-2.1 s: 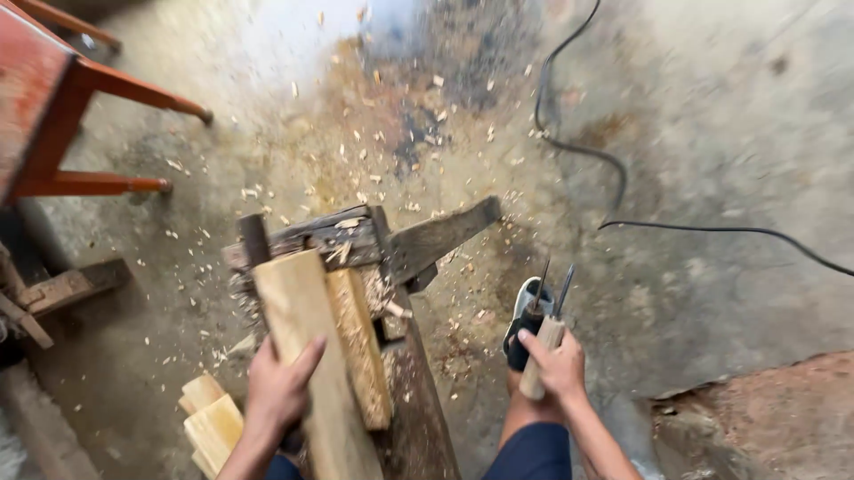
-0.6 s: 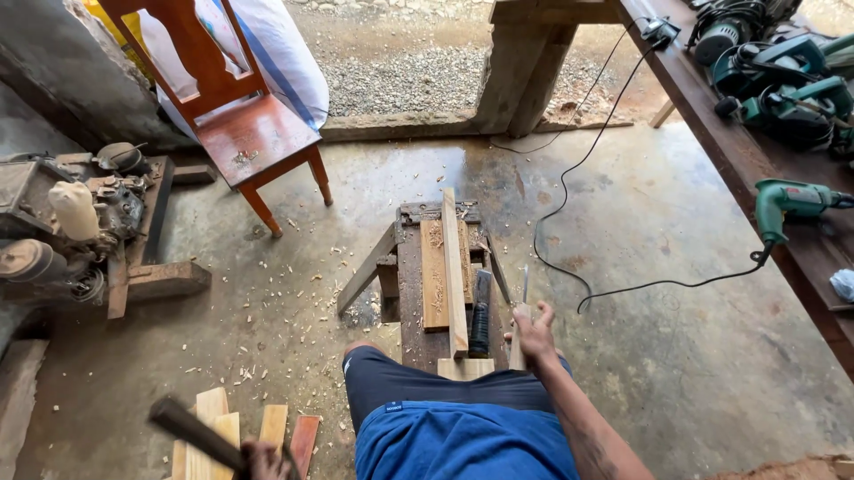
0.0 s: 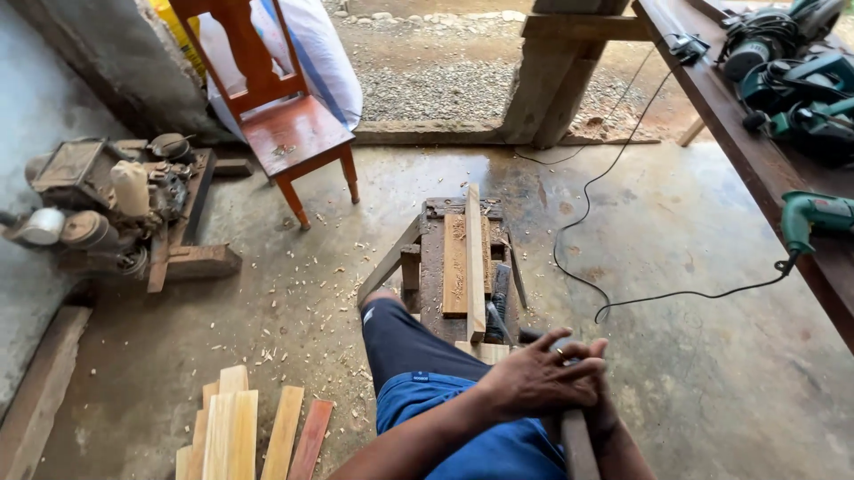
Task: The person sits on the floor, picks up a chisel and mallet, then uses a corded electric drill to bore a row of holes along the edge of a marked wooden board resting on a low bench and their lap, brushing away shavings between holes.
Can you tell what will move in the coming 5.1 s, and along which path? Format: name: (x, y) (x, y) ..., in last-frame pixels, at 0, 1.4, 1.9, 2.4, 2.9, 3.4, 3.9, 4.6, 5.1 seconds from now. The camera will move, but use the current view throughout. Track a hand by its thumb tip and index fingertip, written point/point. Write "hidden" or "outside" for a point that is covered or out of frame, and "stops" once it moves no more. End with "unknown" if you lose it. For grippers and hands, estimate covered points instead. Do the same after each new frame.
claw hammer: (571, 420) hidden hidden (559, 373) (571, 387) stops
chisel with pale wooden handle: (560, 355) (458, 326) (432, 261) (421, 277) (435, 267) (455, 280) (496, 326) stops
left hand: (567, 392)/(587, 394) (416, 308)/(394, 286) (444, 269)/(430, 252) (449, 292)/(441, 279) (444, 267)/(445, 262) (480, 287)/(467, 269) (516, 335)/(517, 323) (512, 333)/(515, 321) (508, 345)/(516, 328)

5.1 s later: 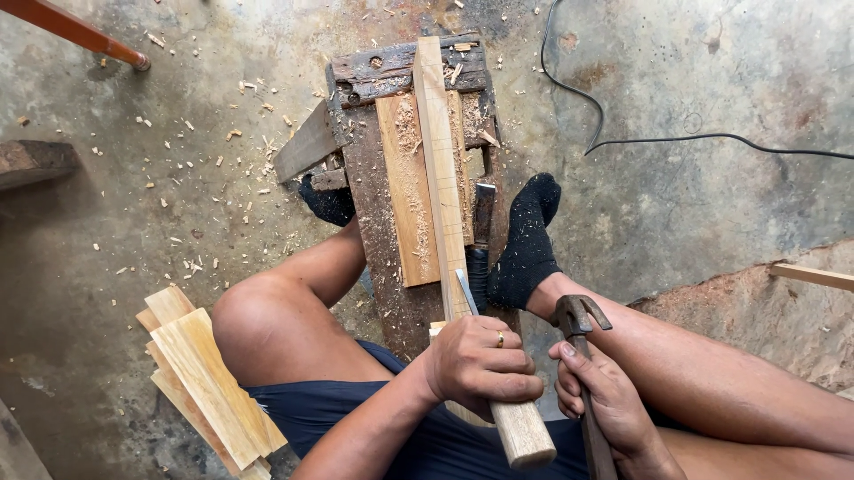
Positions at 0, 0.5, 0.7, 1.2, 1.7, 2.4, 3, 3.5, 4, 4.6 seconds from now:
claw hammer: (587, 392) (589, 392) (590, 393) (589, 395) (591, 395) (597, 397) (663, 403) (561, 292) (541, 285) (612, 400)
chisel with pale wooden handle: (502, 376) (502, 379) (503, 380) (503, 377) (505, 379) (502, 379) (455, 256) (451, 221) (445, 216) (489, 274)
left hand: (523, 415)/(537, 387) (531, 407)/(536, 395) (532, 409)/(537, 394) (534, 405)/(536, 389) (536, 401)/(537, 393) (530, 398)/(532, 393) (501, 270)/(491, 253) (491, 221)/(478, 212) (489, 223)/(477, 207) (520, 268)/(517, 264)
right hand: (570, 347)/(551, 355) (571, 347)/(551, 355) (572, 348)/(551, 355) (572, 348)/(553, 356) (574, 348)/(554, 356) (578, 349)/(558, 354) (636, 369)/(626, 314) (539, 301)/(570, 253) (537, 288)/(566, 256) (599, 374)/(579, 352)

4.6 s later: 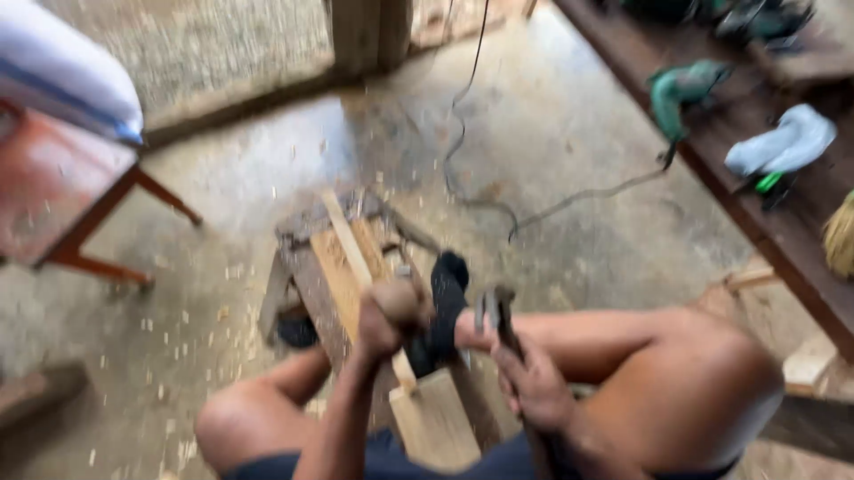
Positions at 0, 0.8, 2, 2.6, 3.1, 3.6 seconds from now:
claw hammer: (518, 373) (512, 376) (572, 402) (634, 431) (673, 450) outside
chisel with pale wooden handle: (395, 304) (370, 273) (551, 372) (611, 410) (650, 434) (790, 434)
wide chisel with black handle: (418, 340) (418, 340) (418, 340) (439, 353) (559, 288) (774, 285)
left hand: (408, 293)/(411, 295) (400, 272)/(392, 272) outside/(355, 464) (453, 363)/(426, 349) (578, 307)/(558, 274) (772, 300)/(742, 274)
right hand: (497, 354)/(488, 351) (485, 343)/(480, 347) (546, 370)/(536, 377) unknown

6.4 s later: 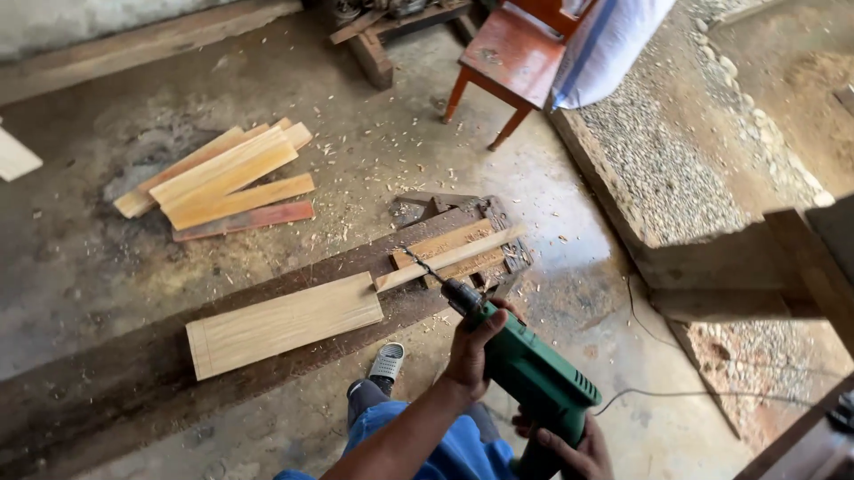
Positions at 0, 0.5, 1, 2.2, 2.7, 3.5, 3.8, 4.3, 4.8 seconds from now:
green corded electric drill: (530, 371) (494, 302) (489, 311) (484, 266) (483, 262) (482, 262) (482, 260) (474, 258) (475, 258)
left hand: (500, 317)/(507, 311) (447, 262)/(471, 276) (448, 299)/(452, 308) (470, 261)/(477, 268) (472, 261)/(477, 267) (471, 259)/(476, 265) (470, 258)/(476, 264) (478, 259)/(493, 269) (478, 259)/(493, 270)

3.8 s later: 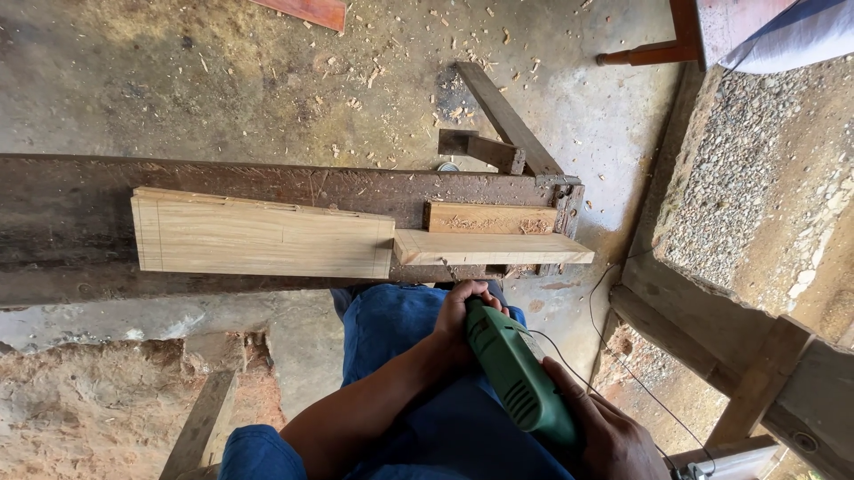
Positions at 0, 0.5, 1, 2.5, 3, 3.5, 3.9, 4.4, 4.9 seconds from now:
left hand: (482, 284)/(485, 295) (498, 317)/(507, 329) (498, 320)/(506, 329) (511, 309)/(517, 338) (513, 309)/(519, 336) (510, 308)/(517, 330) (509, 308)/(515, 326) (505, 308)/(512, 323) (502, 305)/(509, 318)
right hand: (559, 426)/(553, 351) (547, 428)/(543, 357) (556, 429)/(545, 357) (574, 438)/(568, 361) (571, 440)/(568, 361) (565, 434)/(561, 356) (569, 434)/(559, 355) (562, 430)/(553, 349) (561, 424)/(549, 343)

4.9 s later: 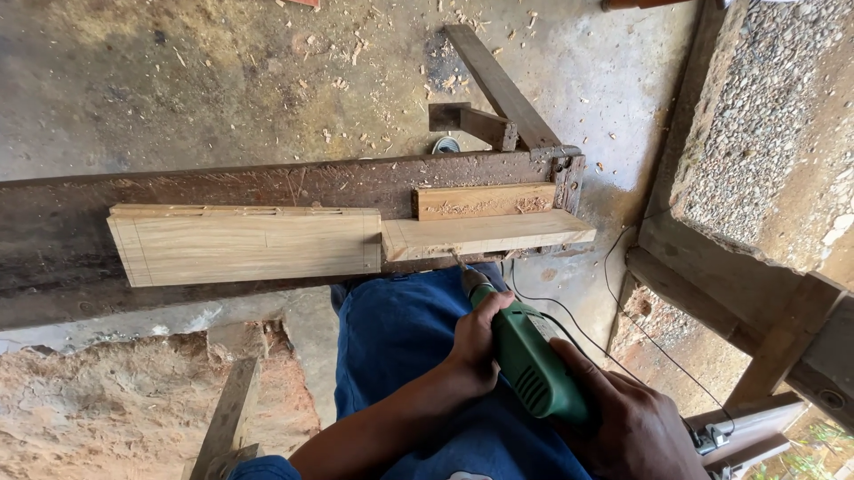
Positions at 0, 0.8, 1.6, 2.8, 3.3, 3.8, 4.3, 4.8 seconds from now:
green corded electric drill: (528, 360) (519, 354) (509, 350) hidden hidden (537, 364) (529, 361) (525, 361)
left hand: (506, 294)/(514, 306) (494, 289)/(508, 300) (448, 273)/(439, 281) (443, 247)/(434, 213) (412, 278)/(405, 234) (486, 262)/(499, 281) (492, 272)/(499, 285) (491, 270)/(498, 284)
right hand: (571, 412)/(555, 331) (552, 406)/(536, 325) (552, 397)/(526, 322) unknown

